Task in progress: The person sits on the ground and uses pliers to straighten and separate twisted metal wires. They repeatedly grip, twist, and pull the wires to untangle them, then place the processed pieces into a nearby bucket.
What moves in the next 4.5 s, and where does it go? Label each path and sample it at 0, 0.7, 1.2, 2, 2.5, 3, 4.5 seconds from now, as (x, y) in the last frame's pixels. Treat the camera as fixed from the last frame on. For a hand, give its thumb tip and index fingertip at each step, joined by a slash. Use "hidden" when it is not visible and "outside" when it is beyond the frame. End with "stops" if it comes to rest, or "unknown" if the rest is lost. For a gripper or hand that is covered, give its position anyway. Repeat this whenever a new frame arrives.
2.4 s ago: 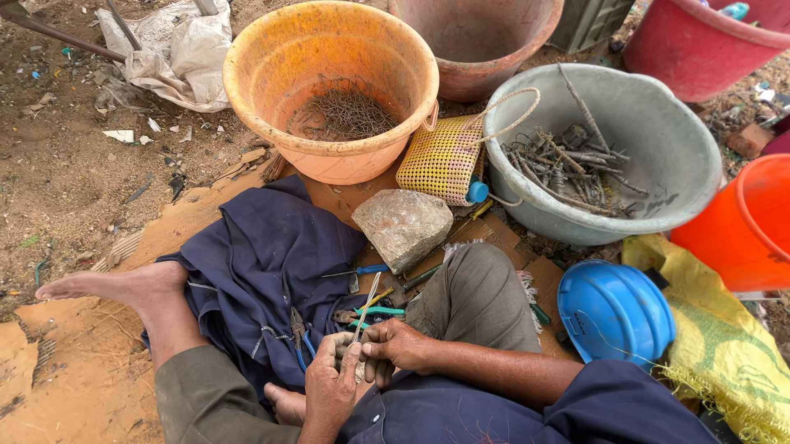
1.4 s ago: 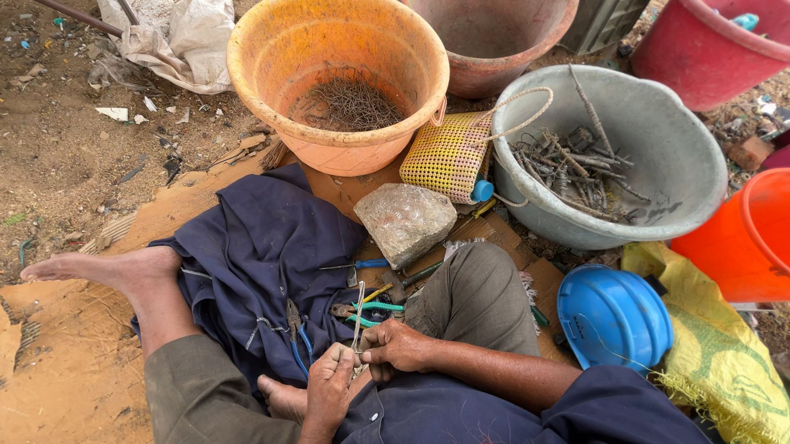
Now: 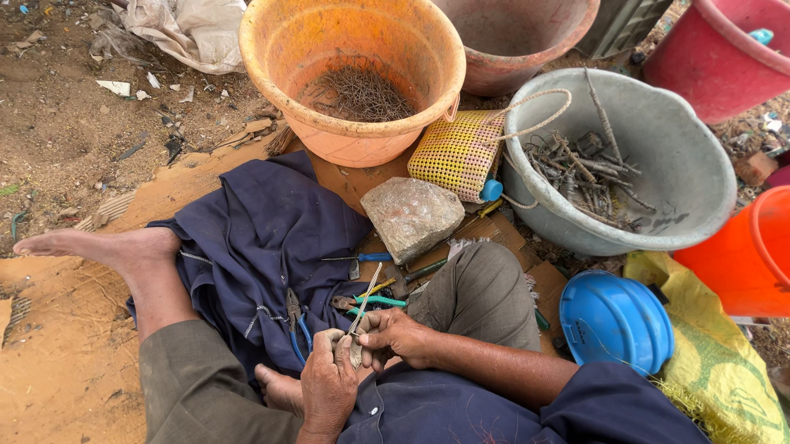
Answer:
thin grey-white wire strand bundle: (364, 302) (372, 296) (380, 295) (389, 302) (362, 308) (357, 300) (373, 306)
left hand: (349, 339)/(346, 340) (354, 329)/(355, 328) (362, 329)/(365, 334) (368, 342)/(376, 352) (346, 344)/(356, 348) (348, 342)/(350, 340) (358, 346)/(353, 328)
right hand: (360, 336)/(360, 341) (373, 331)/(370, 332) (378, 332)/(376, 330) (380, 325)/(380, 322) (399, 279)/(402, 280) (383, 135)/(387, 136) (371, 335)/(368, 338)

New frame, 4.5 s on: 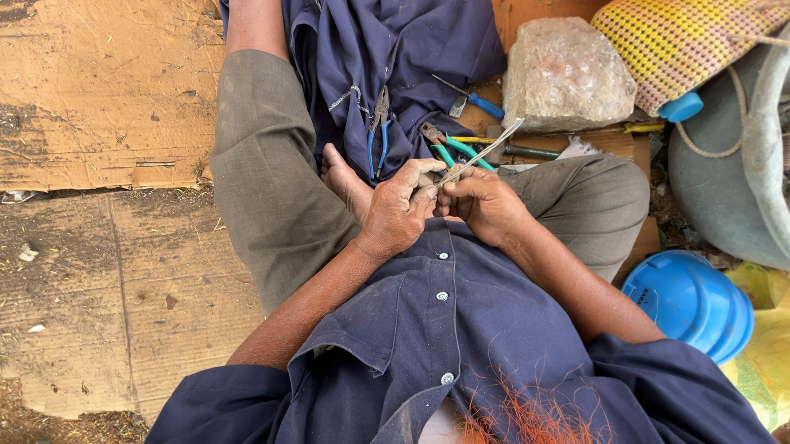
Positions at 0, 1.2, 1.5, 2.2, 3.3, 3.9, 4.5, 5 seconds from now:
thin grey-white wire strand bundle: (475, 158) (474, 171) (477, 169) (464, 181) (501, 137) hidden hidden hidden
left hand: (436, 188)/(442, 167) (435, 194)/(434, 193) (434, 193)/(435, 196) (402, 208)/(401, 223) (396, 185)/(409, 185) (343, 173)/(346, 153) (343, 151)/(338, 137) (353, 191)/(344, 187)
right hand: (451, 184)/(446, 185) (455, 188)/(456, 182) (450, 188)/(448, 182) (474, 178)/(478, 172) (513, 120)/(508, 130) (516, 182)/(502, 177) (519, 208)/(523, 193) (602, 246)/(598, 239)

